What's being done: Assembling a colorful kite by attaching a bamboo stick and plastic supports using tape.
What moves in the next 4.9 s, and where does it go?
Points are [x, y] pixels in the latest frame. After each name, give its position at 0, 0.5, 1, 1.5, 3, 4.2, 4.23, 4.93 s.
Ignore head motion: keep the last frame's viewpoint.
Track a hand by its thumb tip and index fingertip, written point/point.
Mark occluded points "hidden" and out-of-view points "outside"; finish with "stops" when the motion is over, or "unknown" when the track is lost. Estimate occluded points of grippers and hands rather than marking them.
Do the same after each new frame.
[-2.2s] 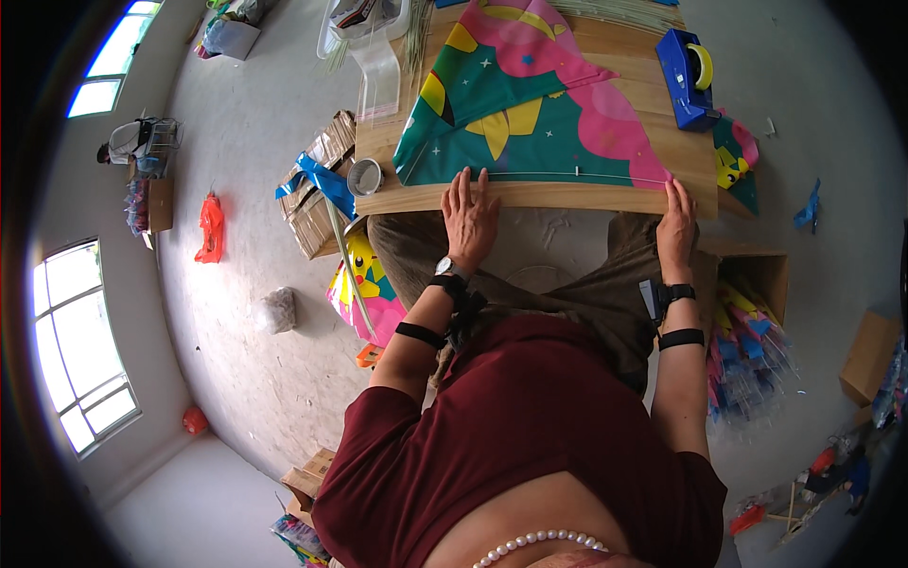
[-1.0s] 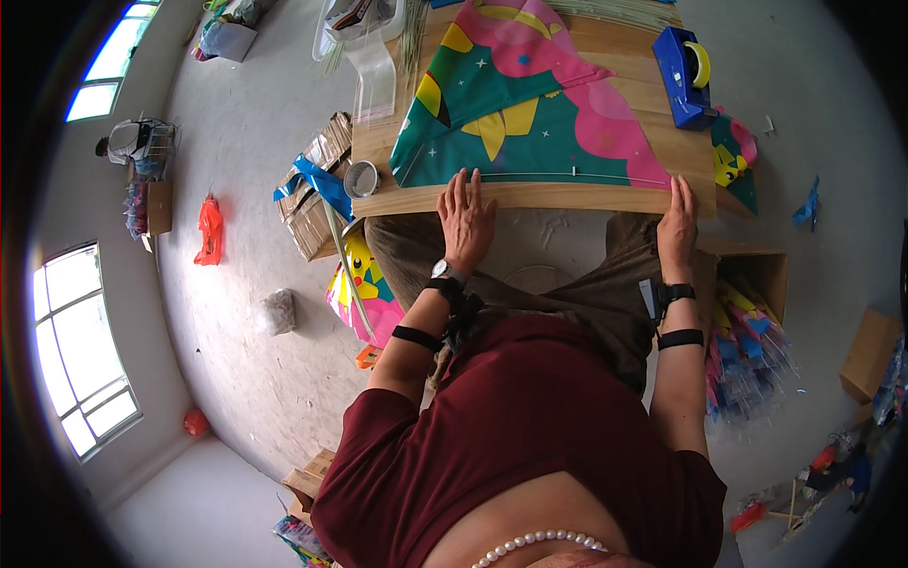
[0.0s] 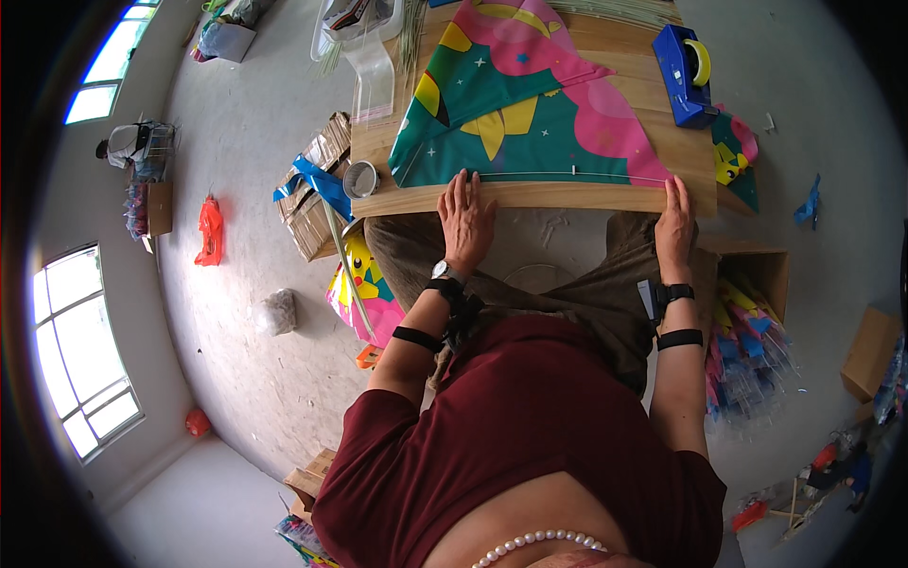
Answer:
long strip of clear tape: hidden hidden hidden hidden [706, 220] [706, 212] [703, 205] [535, 184]
right hand: [670, 206]/[671, 179] [670, 206]/[671, 177] [671, 205]/[672, 176] [697, 186]/[705, 167] [710, 322]/[708, 319] [692, 321]/[693, 321] [695, 317]/[696, 316] [653, 248]/[655, 236]

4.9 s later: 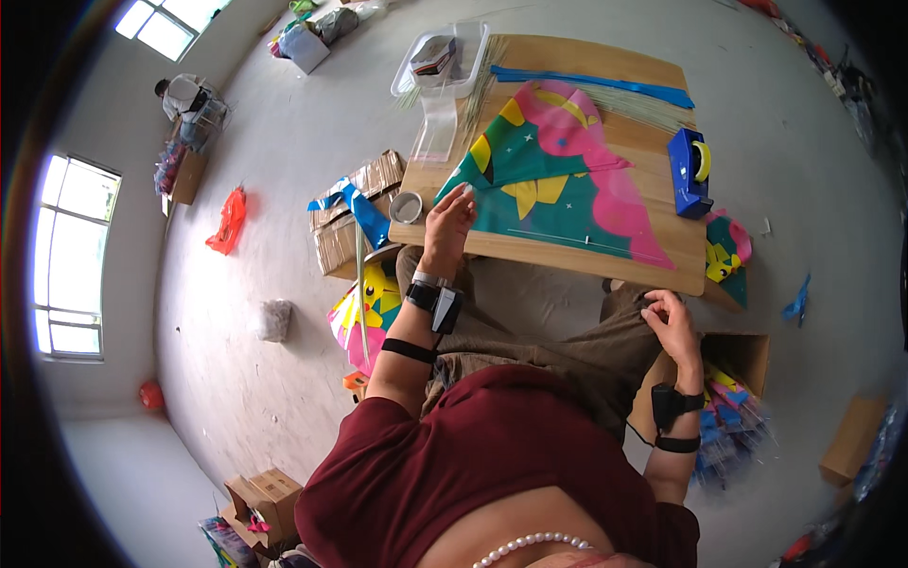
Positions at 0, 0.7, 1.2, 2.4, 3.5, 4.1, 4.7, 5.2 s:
long strip of clear tape: [556, 241] [565, 255] [576, 253] stops
left hand: [462, 195]/[463, 183] [458, 218]/[458, 216] [476, 226]/[477, 221] [490, 226]/[487, 225] stops
right hand: [646, 312]/[649, 302] [659, 291]/[660, 290] [667, 283]/[668, 281] [667, 266]/[669, 266] [669, 264]/[675, 260] stops

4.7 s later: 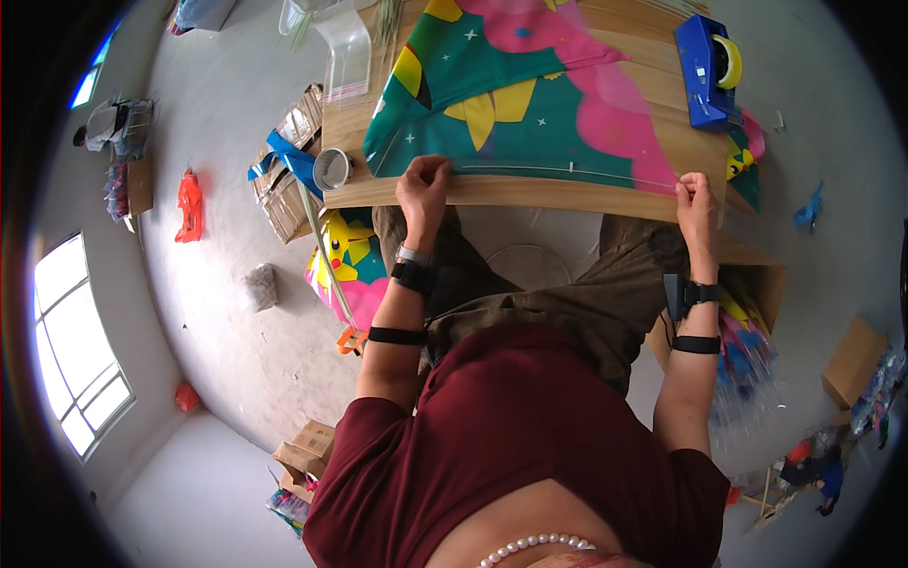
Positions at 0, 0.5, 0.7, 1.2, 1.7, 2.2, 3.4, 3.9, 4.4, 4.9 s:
left hand: [445, 164]/[442, 161] [446, 164]/[442, 161] [445, 164]/[441, 161] [448, 164]/[443, 161] [449, 163]/[444, 159] [451, 160]/[444, 154] [453, 155]/[446, 145] [432, 163]/[427, 147] [463, 205]/[472, 163] [515, 204]/[528, 167]

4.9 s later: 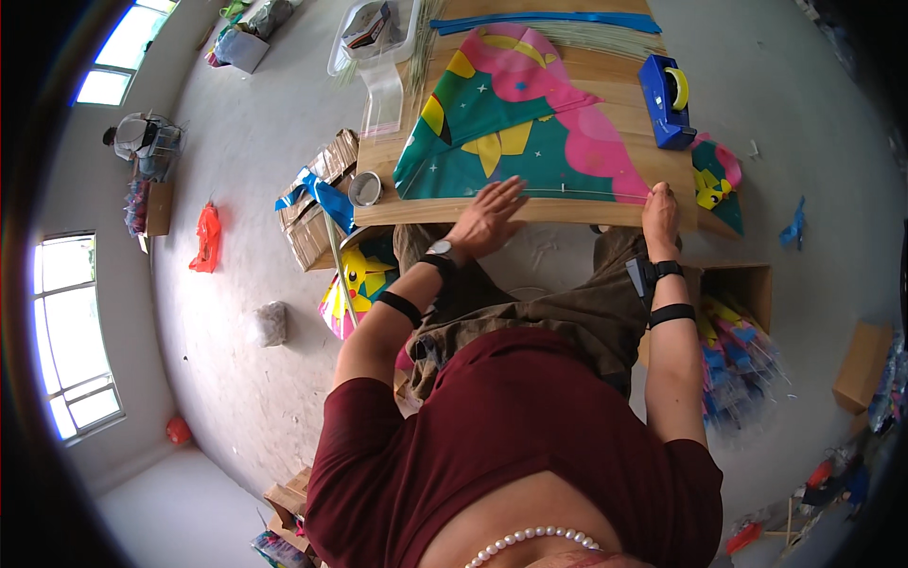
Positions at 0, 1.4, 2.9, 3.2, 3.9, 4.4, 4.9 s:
left hand: [517, 227]/[527, 192] [539, 237]/[548, 194] [474, 228]/[490, 197] [467, 225]/[478, 194] [469, 232]/[459, 195] [545, 245]/[546, 206] [549, 247]/[553, 208]
right hand: [652, 193]/[656, 191] [591, 209]/[583, 193] [656, 221]/[648, 202] [674, 220]/[670, 203] [609, 232]/[618, 199] [561, 232]/[566, 196] [560, 228]/[563, 196]

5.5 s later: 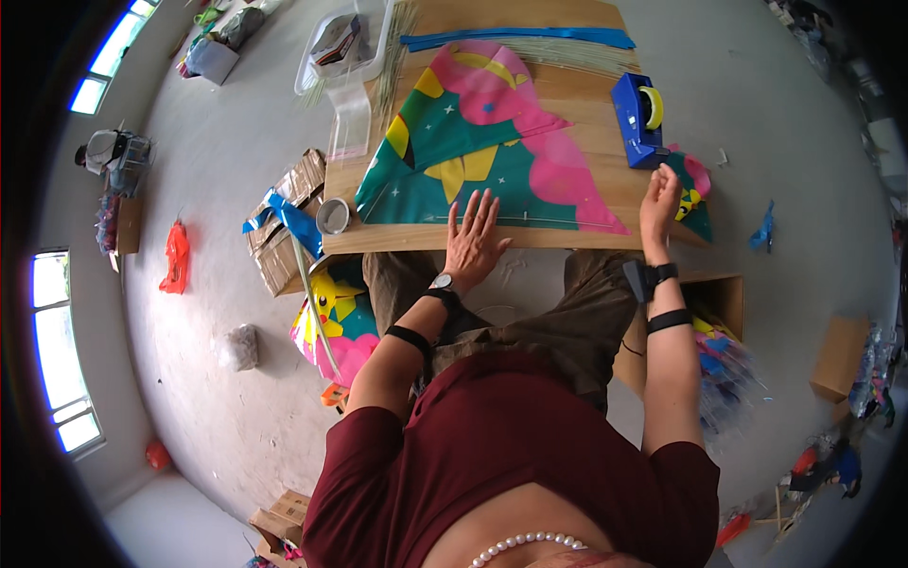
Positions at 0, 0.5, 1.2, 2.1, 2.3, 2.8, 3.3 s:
short piece of clear tape: hidden [656, 149] [664, 156] [629, 178] [579, 199] [548, 215] [547, 217]
right hand: [651, 173]/[658, 164] [662, 142]/[661, 147] [665, 159]/[663, 162] [638, 177]/[626, 180] [589, 196]/[579, 197] [547, 218]/[547, 213] [544, 220]/[545, 214]

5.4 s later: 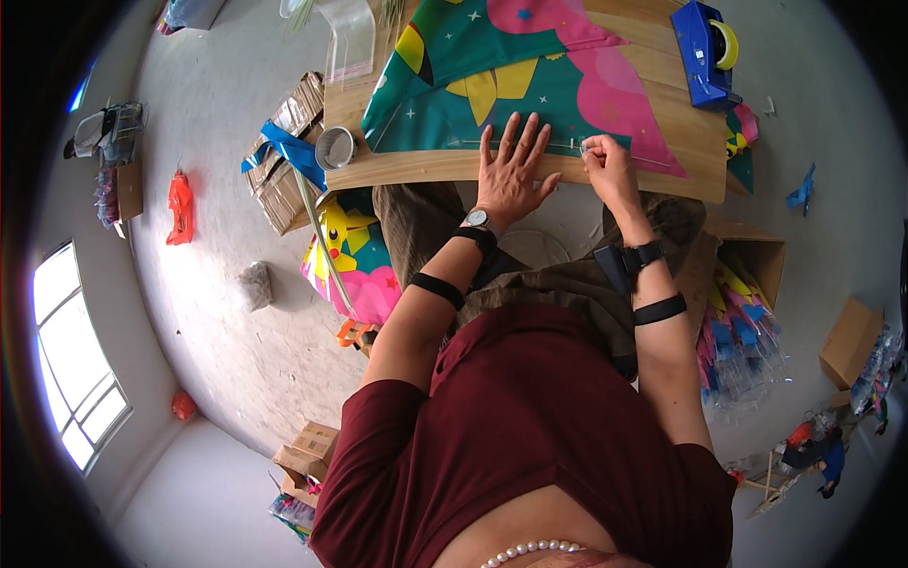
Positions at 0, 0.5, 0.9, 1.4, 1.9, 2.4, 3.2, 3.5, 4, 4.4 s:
right hand: [585, 152]/[586, 143] [587, 153]/[586, 143] [591, 152]/[590, 143] [586, 151]/[586, 142] [585, 151]/[585, 143] [583, 151]/[586, 143] [589, 146]/[593, 135] [606, 143]/[610, 136] [605, 166]/[583, 139] [612, 163]/[584, 137]

